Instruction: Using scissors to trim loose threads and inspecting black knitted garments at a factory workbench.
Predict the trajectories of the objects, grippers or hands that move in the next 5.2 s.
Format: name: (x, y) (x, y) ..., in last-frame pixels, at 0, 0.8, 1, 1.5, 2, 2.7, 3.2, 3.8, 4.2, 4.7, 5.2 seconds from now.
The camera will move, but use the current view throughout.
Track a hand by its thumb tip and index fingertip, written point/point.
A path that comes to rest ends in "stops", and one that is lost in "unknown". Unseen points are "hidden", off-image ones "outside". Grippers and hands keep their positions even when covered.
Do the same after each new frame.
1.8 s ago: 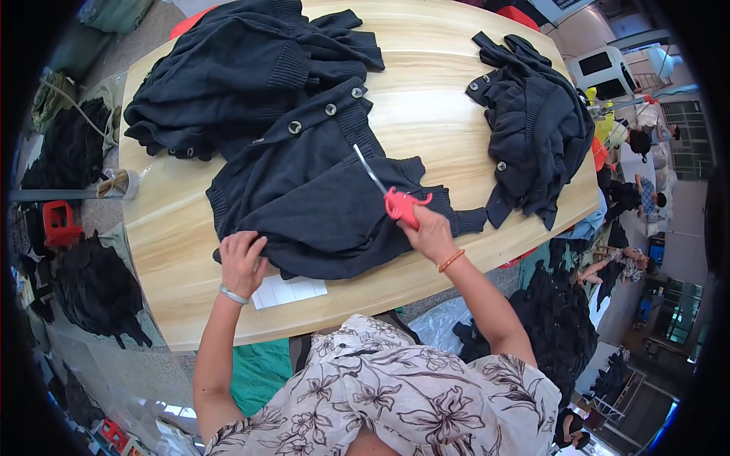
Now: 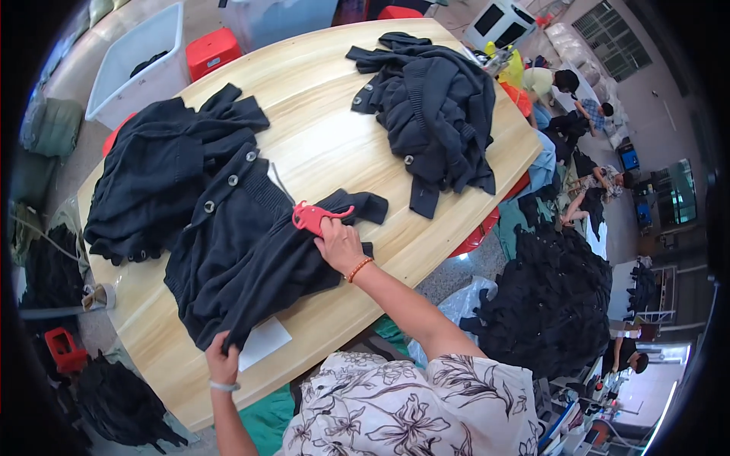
black buttoned knit cardigan: (245, 251) (237, 278) (236, 275) (234, 272) (221, 281) (238, 271) (240, 272) (243, 274) (242, 278) (231, 282) (227, 275)
red air blow gun: (308, 218) (327, 212) (324, 210) (314, 196) (377, 216) (388, 245) (409, 272) (314, 312) (405, 266) (346, 306) (298, 330)
left hand: (232, 344)/(232, 335) (223, 372)/(220, 361) (226, 372)/(222, 360) (232, 375)/(228, 364) (206, 381)/(205, 375) (327, 303)/(317, 280) (358, 302)/(362, 269) (365, 290)/(368, 270) (366, 298)/(367, 265) (260, 329)/(240, 315) (213, 337)/(171, 330)
right hand: (316, 240)/(324, 222) (317, 231)/(334, 233) (316, 229)/(328, 231) (298, 219)/(320, 211) (362, 250)/(363, 246) (405, 247)/(406, 235) (420, 276)/(417, 268) (333, 314)/(341, 303) (407, 278)/(410, 269) (354, 308)/(350, 300) (310, 340)/(310, 328)

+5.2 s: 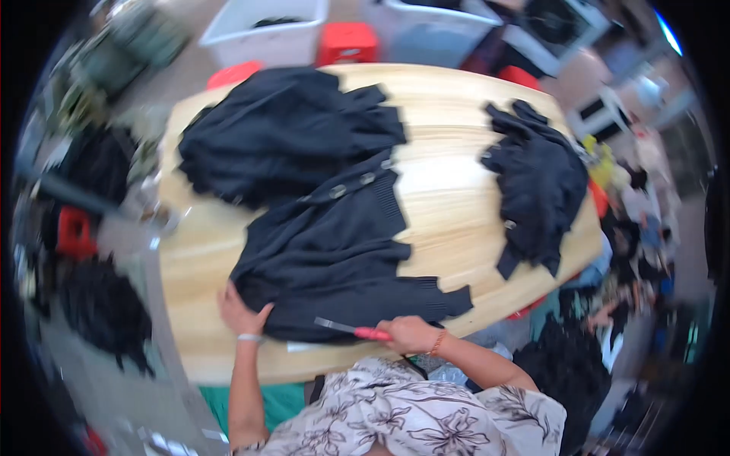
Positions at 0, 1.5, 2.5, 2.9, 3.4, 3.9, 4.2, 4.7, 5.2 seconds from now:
black buttoned knit cardigan: (325, 260) (294, 134) (284, 130) stops
red air blow gun: (368, 333) (393, 260) (528, 315) hidden hidden hidden hidden hidden hidden
black buttoned knit cardigan: hidden hidden (521, 182) (521, 182) (521, 182) (521, 182) (521, 178) (521, 193) (396, 222)
small black thread snips: hidden hidden (532, 297) (512, 299) hidden hidden hidden hidden hidden
left hand: (268, 308)/(227, 284) (209, 166)/(192, 133) (355, 230)/(355, 202) (461, 274)/(463, 245) (470, 277)/(473, 247) (474, 282)/(470, 254) (478, 281)/(471, 257) (458, 297)/(453, 274) (268, 306)/(275, 304)
right hand: (377, 346)/(378, 335) (397, 270)/(410, 271) (524, 318)/(528, 323) (503, 295)/(500, 298) (505, 303)/(507, 301) (565, 277)/(564, 279) (557, 194)/(560, 198) (515, 271)/(519, 262) (367, 330)/(360, 330)

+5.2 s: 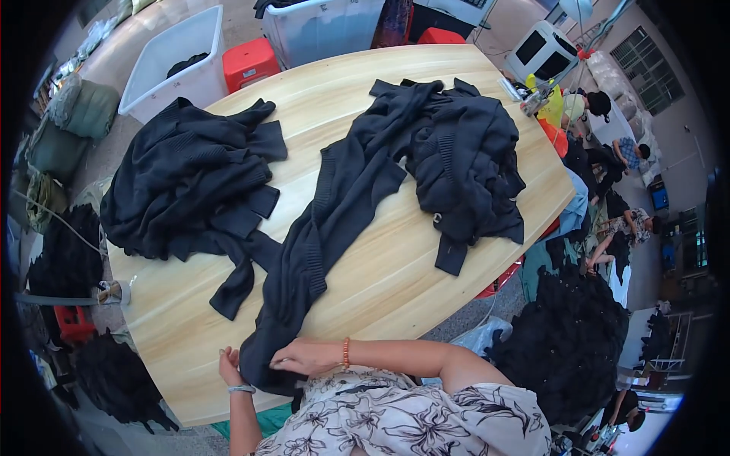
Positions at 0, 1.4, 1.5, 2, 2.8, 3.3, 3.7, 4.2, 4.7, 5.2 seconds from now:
black buttoned knit cardigan: (319, 234) (335, 320) (330, 312) (319, 274) (323, 291) (321, 292) (322, 297) (316, 298) (347, 277) (359, 270)
left hand: (221, 348)/(229, 344) (335, 338)/(321, 347) (338, 319)/(325, 327) (282, 345)/(289, 327) (265, 348)/(267, 333) (281, 361)/(282, 345) (279, 350)/(246, 352) (191, 343)/(179, 333) (300, 302)/(279, 277) (300, 254)/(292, 231)
right hand: (279, 367)/(280, 365) (350, 258)/(356, 227) (365, 251)/(366, 228) (443, 279)/(450, 270) (406, 263)/(406, 257) (402, 276)/(406, 276) (308, 251)/(308, 243) (285, 291)/(287, 283) (378, 325)/(372, 321) (351, 229)/(348, 222)

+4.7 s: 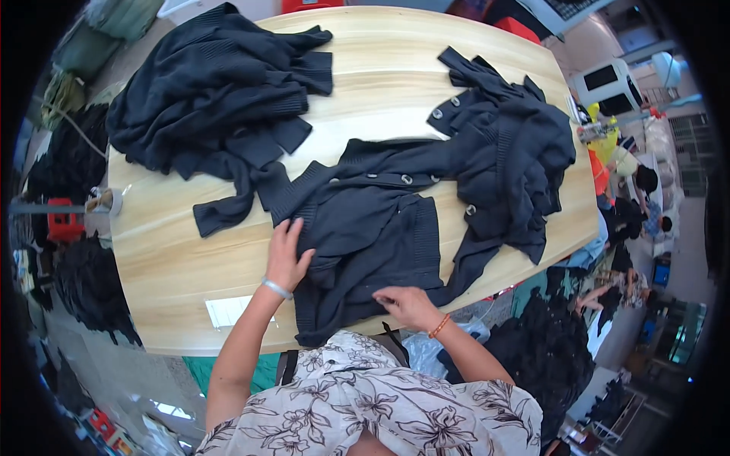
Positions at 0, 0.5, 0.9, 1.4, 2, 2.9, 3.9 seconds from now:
black buttoned knit cardigan: (365, 239) (383, 235) (377, 234) (366, 240) (363, 247) (364, 237) (362, 232)
small black thread snips: hidden (384, 187) (413, 240) (435, 270) (421, 283) (331, 303) (369, 289)
left hand: (310, 251)/(297, 219) (326, 201)/(327, 174) (296, 231)/(301, 216) (292, 290)/(289, 284) (302, 296)/(290, 291) (290, 293)/(277, 281) (325, 287)/(328, 271)
right hand: (382, 302)/(377, 295) (388, 192)/(388, 183) (420, 236)/(420, 224) (440, 267)/(436, 255) (409, 276)/(414, 264) (337, 289)/(323, 287) (346, 314)/(355, 268)

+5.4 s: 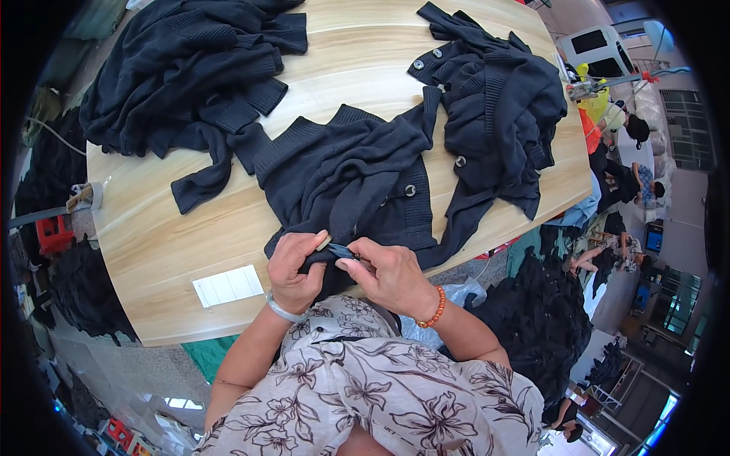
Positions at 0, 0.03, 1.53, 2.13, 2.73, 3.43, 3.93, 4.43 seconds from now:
black buttoned knit cardigan: (348, 185) (347, 185) (339, 197) stops

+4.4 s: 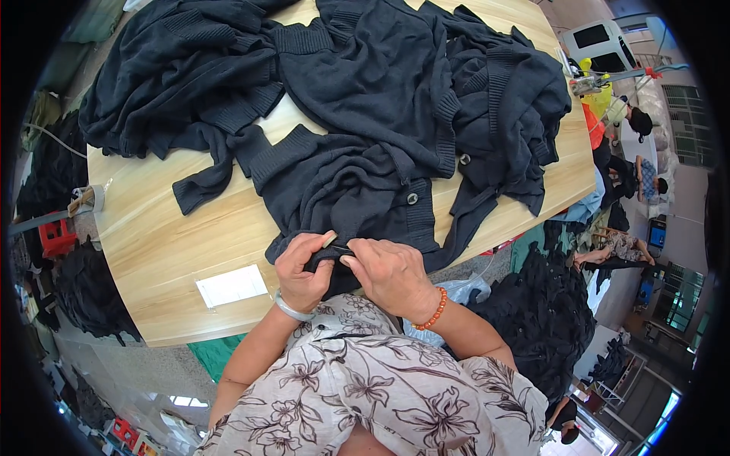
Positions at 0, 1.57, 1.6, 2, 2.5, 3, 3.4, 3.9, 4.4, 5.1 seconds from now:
small black thread snips: (343, 252) (382, 242) (383, 242) (370, 250) (352, 262) (350, 261) (328, 283) stops
left hand: (328, 258)/(330, 235) (321, 255)/(320, 236) (318, 256)/(316, 238) (300, 258)/(293, 246) (313, 259)/(299, 253) (308, 261)/(310, 239) (307, 263)/(311, 242) (303, 258)/(308, 243) (297, 253)/(301, 248) (304, 256)/(303, 247)
right hand: (349, 260)/(357, 250) (357, 250)/(351, 231) (361, 249)/(355, 231) (365, 274)/(364, 258) (325, 275)/(316, 247) (327, 261)/(326, 251) (334, 266)/(328, 260) (331, 267)/(326, 260) (339, 272)/(325, 262) (332, 274)/(323, 266)

